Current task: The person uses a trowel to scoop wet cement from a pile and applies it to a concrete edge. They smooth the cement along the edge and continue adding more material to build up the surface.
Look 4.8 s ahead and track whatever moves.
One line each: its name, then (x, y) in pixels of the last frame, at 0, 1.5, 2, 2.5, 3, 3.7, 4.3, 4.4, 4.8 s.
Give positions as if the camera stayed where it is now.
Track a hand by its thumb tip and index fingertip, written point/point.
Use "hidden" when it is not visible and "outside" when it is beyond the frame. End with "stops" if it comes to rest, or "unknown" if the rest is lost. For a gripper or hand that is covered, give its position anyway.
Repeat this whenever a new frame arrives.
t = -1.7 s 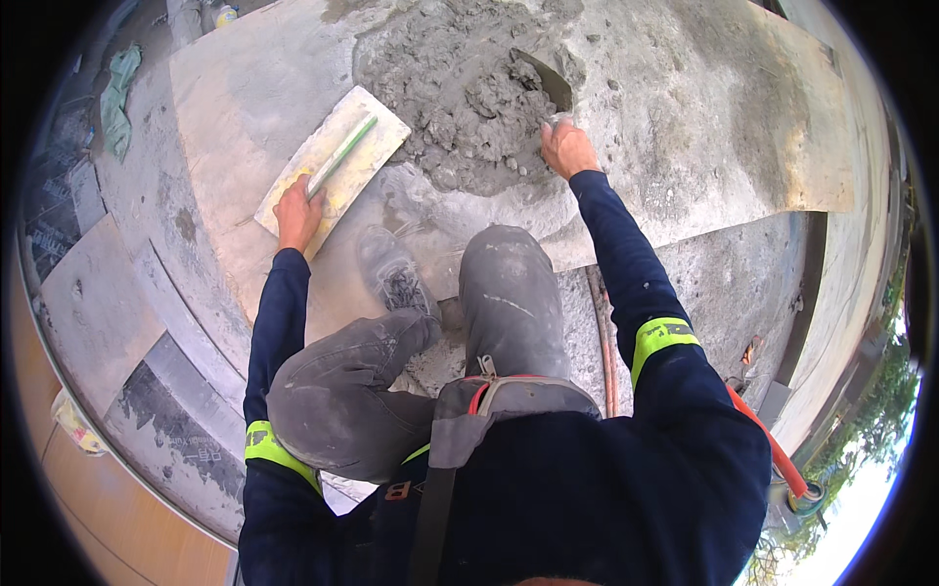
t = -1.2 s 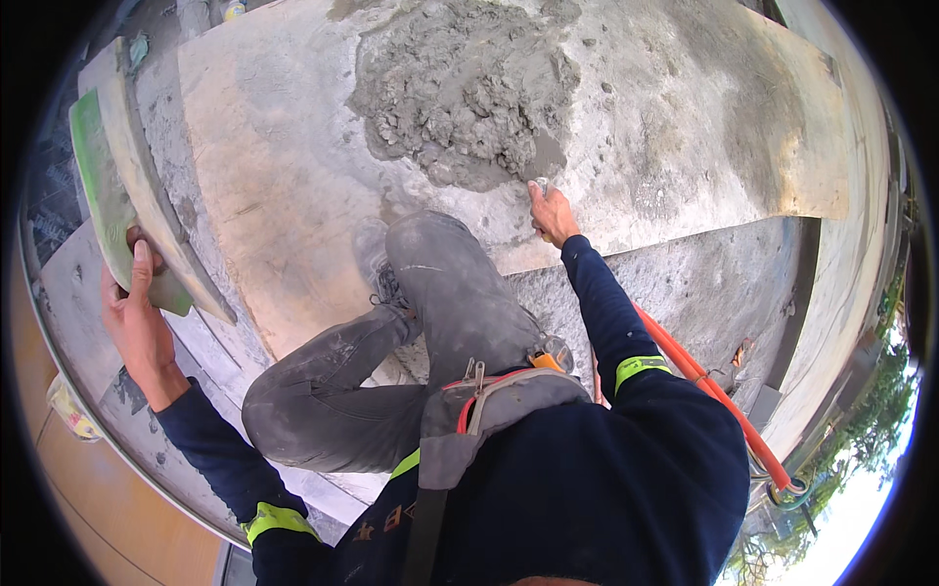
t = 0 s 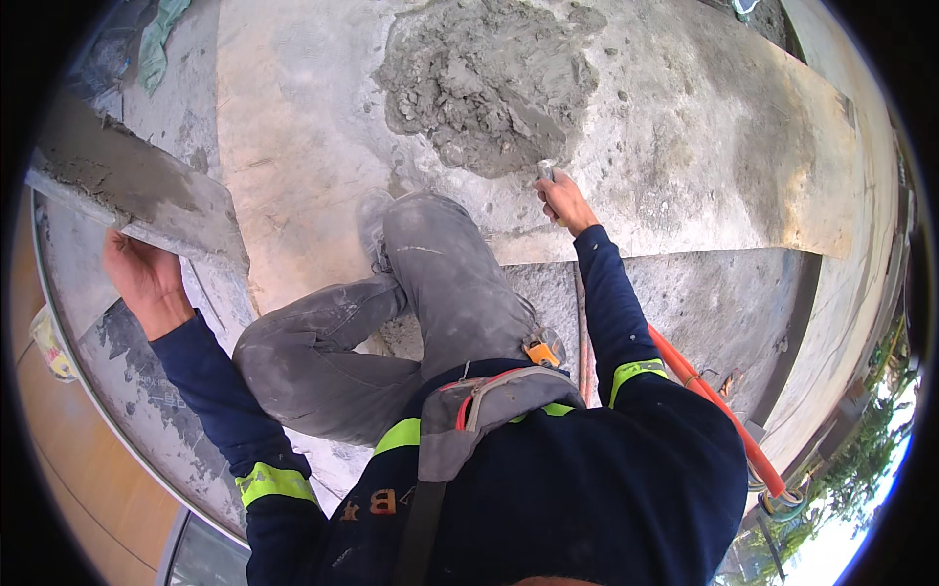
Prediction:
rectangular plastering hawk with green handle: (132, 183) (164, 93) hidden hidden (501, 278) hidden hidden hidden hidden
pointed metal trowel: (537, 149) (528, 93) (548, 39) outside outside (527, 2) (517, 26) (527, 44) (516, 21)
left hand: (121, 216)/(126, 190) (107, 124)/(114, 94) unknown
right hand: (538, 181)/(540, 187) (547, 141)/(562, 134) (597, 93)/(602, 90) outside outside (555, 11)/(552, 1) (533, 38)/(541, 35) (546, 52)/(555, 48) (562, 7)/(543, 3)

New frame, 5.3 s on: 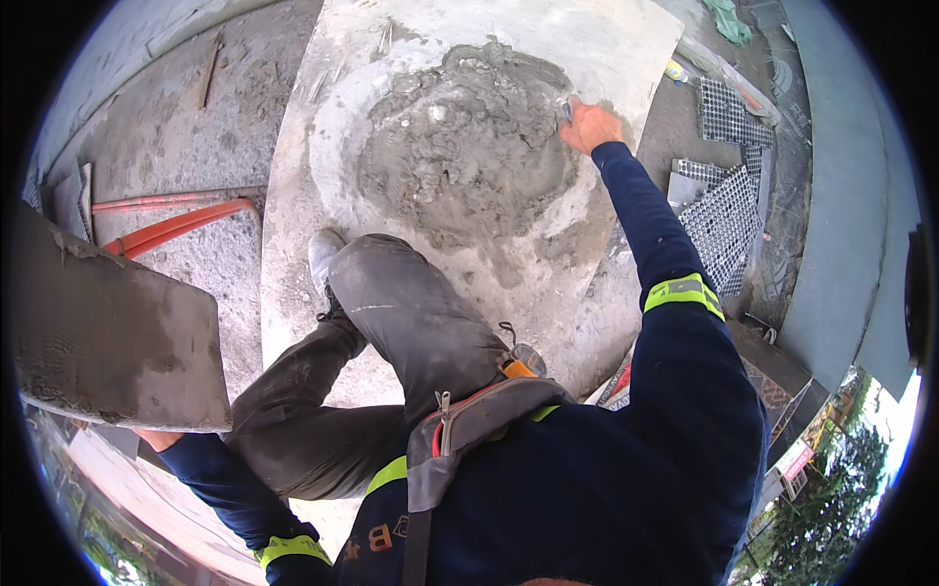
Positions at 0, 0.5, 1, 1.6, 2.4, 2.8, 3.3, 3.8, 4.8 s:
rectangular plastering hawk with green handle: hidden hidden hidden hidden hidden (100, 309) (96, 252) (87, 288) (102, 293)
pointed metal trowel: (555, 105) (521, 128) (561, 121) (509, 167) (515, 103) (503, 192) (530, 294) (486, 168) (471, 281)
right hand: (568, 126)/(576, 112) (525, 154)/(533, 147) (585, 147)/(583, 132) (496, 200)/(506, 196) (514, 146)/(521, 134) (527, 245)/(530, 223) (524, 322)/(528, 322) (483, 195)/(487, 201) (476, 288)/(492, 288)

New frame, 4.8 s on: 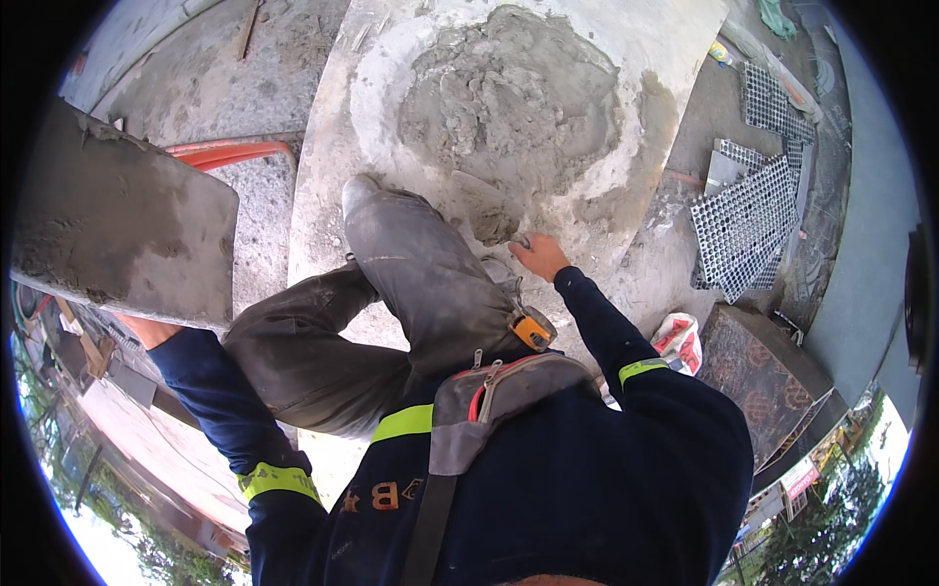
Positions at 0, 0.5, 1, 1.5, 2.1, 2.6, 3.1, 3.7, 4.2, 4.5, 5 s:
rectangular plastering hawk with green handle: (125, 227) (120, 220) (118, 209) (115, 194) (118, 224) (121, 246) (123, 250) (127, 183) (124, 155) (117, 183) (153, 91)
pointed metal trowel: (505, 234) (448, 126) (503, 142) (474, 143) (508, 116) (583, 61) (546, 96) (526, 154) (580, 156) (517, 157) (513, 136)
left hand: (109, 282)/(114, 247) (106, 286)/(115, 245) (106, 266)/(125, 221) (110, 262)/(131, 217) unknown
right hand: (510, 242)/(526, 244) (446, 140)/(448, 154) (521, 144)/(515, 159) (466, 155)/(480, 164) (518, 127)/(512, 133) (597, 87)/(603, 73) (571, 126)/(572, 108) (528, 202)/(541, 184) (560, 179)/(563, 184) (504, 194)/(526, 177) (505, 190)/(516, 177)

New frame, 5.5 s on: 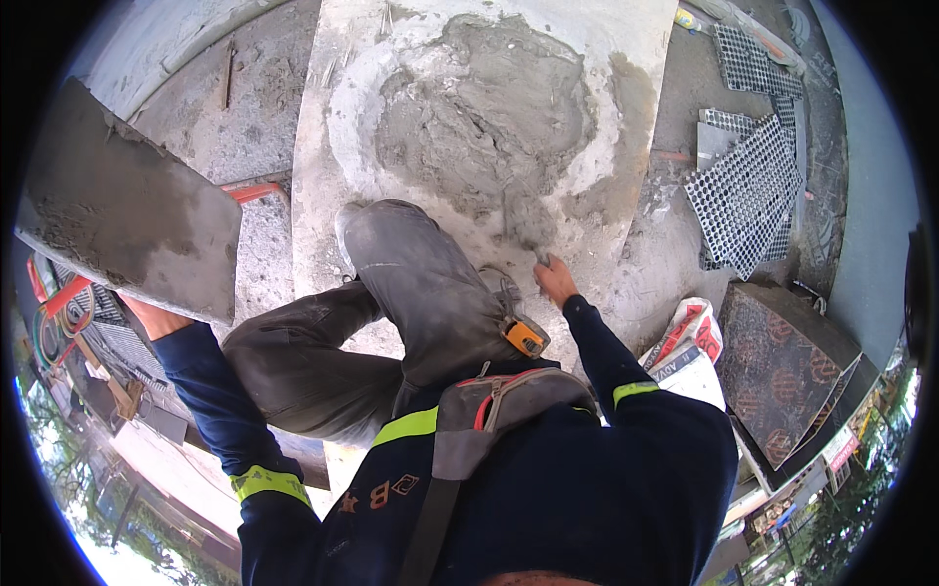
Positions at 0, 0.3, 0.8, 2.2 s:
rectangular plastering hawk with green handle: (129, 209) (131, 214) (138, 195) (135, 187)
pointed metal trowel: (534, 239) (485, 136) (525, 142) (543, 193)
right hand: (535, 260)/(538, 264) (487, 160)/(490, 166) (522, 175)/(536, 166) (538, 226)/(547, 222)

